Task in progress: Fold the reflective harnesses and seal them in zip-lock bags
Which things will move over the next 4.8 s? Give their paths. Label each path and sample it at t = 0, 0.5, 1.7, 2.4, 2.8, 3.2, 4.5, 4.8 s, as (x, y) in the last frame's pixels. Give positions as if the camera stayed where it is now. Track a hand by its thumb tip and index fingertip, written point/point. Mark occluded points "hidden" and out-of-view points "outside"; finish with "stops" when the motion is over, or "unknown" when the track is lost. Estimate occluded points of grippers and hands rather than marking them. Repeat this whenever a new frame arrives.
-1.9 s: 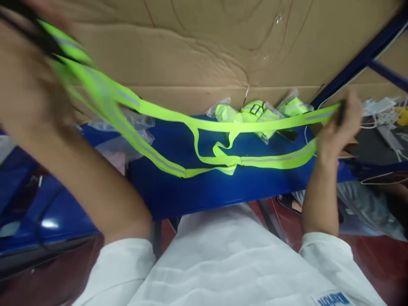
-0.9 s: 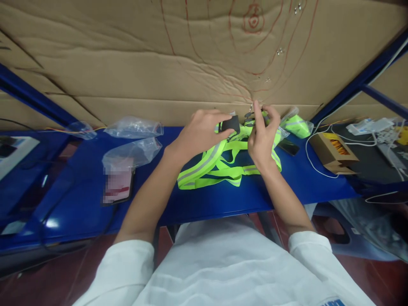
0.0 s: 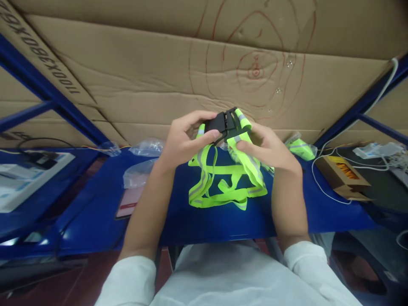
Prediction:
neon yellow reflective harness: (225, 166) (233, 169) (226, 163) (224, 168) (228, 169) (227, 172) (226, 171) (230, 167)
left hand: (221, 130)/(222, 118) (228, 142)/(228, 121) (230, 127)/(226, 125) (237, 145)/(235, 133) (244, 157)/(245, 140) (235, 146)/(239, 139) (235, 157)/(237, 143) (240, 150)/(237, 139)
right hand: (235, 147)/(221, 129) (227, 150)/(221, 136) (238, 120)/(223, 126) (233, 135)/(236, 104) (242, 118)/(238, 129) (235, 138)/(231, 128) (230, 136)/(222, 123) (226, 151)/(227, 110)

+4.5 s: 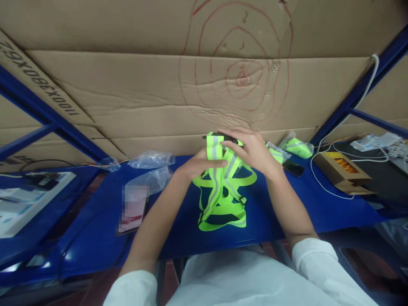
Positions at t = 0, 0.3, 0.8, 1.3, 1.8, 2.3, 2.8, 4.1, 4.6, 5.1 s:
neon yellow reflective harness: (222, 178) (225, 174) (223, 170) (215, 168) (217, 165) (219, 167) (221, 177) (225, 175) (223, 163) (217, 159)
left hand: (230, 164)/(232, 150) (234, 157)/(231, 145) (231, 146)/(226, 133) (226, 149)/(223, 139) (209, 147)/(215, 142) (226, 154)/(225, 140) unknown
right hand: (222, 144)/(214, 132) (219, 159)/(217, 120) (222, 137)/(217, 119) (218, 154)/(213, 120) (239, 139)/(220, 118) (221, 139)/(221, 108) (220, 147)/(213, 143) (219, 148)/(229, 149) (227, 136)/(228, 138) (213, 148)/(218, 144)

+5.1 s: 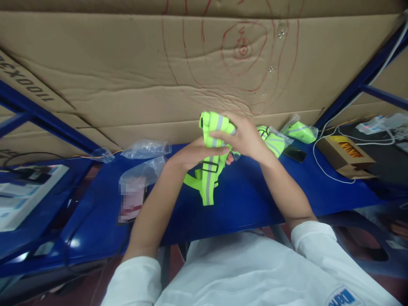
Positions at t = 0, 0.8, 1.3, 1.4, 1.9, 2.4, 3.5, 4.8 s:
neon yellow reflective harness: (214, 146) (205, 156) (215, 146) (216, 143) (204, 152) (232, 131) (222, 133) (224, 139)
left hand: (231, 151)/(231, 149) (222, 162)/(224, 155) (230, 162)/(229, 157) (228, 163)/(228, 156) (223, 166)/(225, 153) (222, 174)/(233, 153) (233, 157)/(236, 143) (202, 171)/(180, 139)
right hand: (208, 133)/(215, 128) (201, 150)/(201, 139) (219, 115)/(219, 132) (218, 114)/(215, 131) (202, 149)/(200, 126) (231, 112)/(234, 105) (218, 125)/(217, 103) (219, 132)/(215, 110)

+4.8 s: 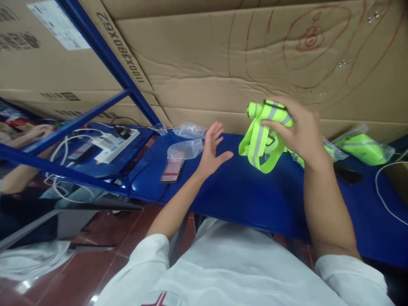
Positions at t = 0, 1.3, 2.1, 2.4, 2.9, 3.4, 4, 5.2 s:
neon yellow reflective harness: (265, 132) (240, 145) (240, 149) (238, 148) (237, 133) (234, 134) (267, 152) (264, 175)
clear zip-lock bag: (189, 131) (189, 131) (189, 131) (189, 131) (189, 131) (189, 131) (214, 131) (236, 157)
left hand: (234, 157)/(222, 125) (251, 162)/(248, 153) (249, 161)/(250, 157) (248, 160)/(247, 157) (242, 144)/(239, 151) (232, 138)/(226, 128) (221, 138)/(225, 125) (248, 178)/(258, 155)
right hand: (262, 123)/(264, 101) (238, 141)/(234, 130) (241, 132)/(235, 136) (234, 153)/(233, 134) (235, 134)/(241, 125) (234, 132)/(237, 125) (267, 151)/(272, 147) (264, 170)/(262, 167)

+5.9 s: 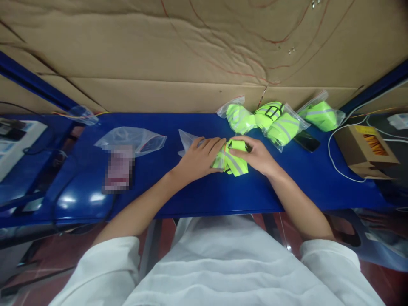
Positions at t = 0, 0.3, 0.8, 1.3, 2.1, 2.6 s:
neon yellow reflective harness: (232, 158) (230, 153) (228, 150) (225, 150) (228, 146) (221, 151)
left hand: (222, 168)/(225, 141) (225, 168)/(223, 136) (224, 166)/(218, 133) (220, 173)/(218, 137) (220, 156)/(223, 132) (225, 168)/(217, 132)
right hand: (229, 152)/(230, 143) (229, 144)/(231, 135) (228, 156)/(230, 131) (226, 163)/(230, 139) (223, 148)/(234, 133) (220, 163)/(222, 136)

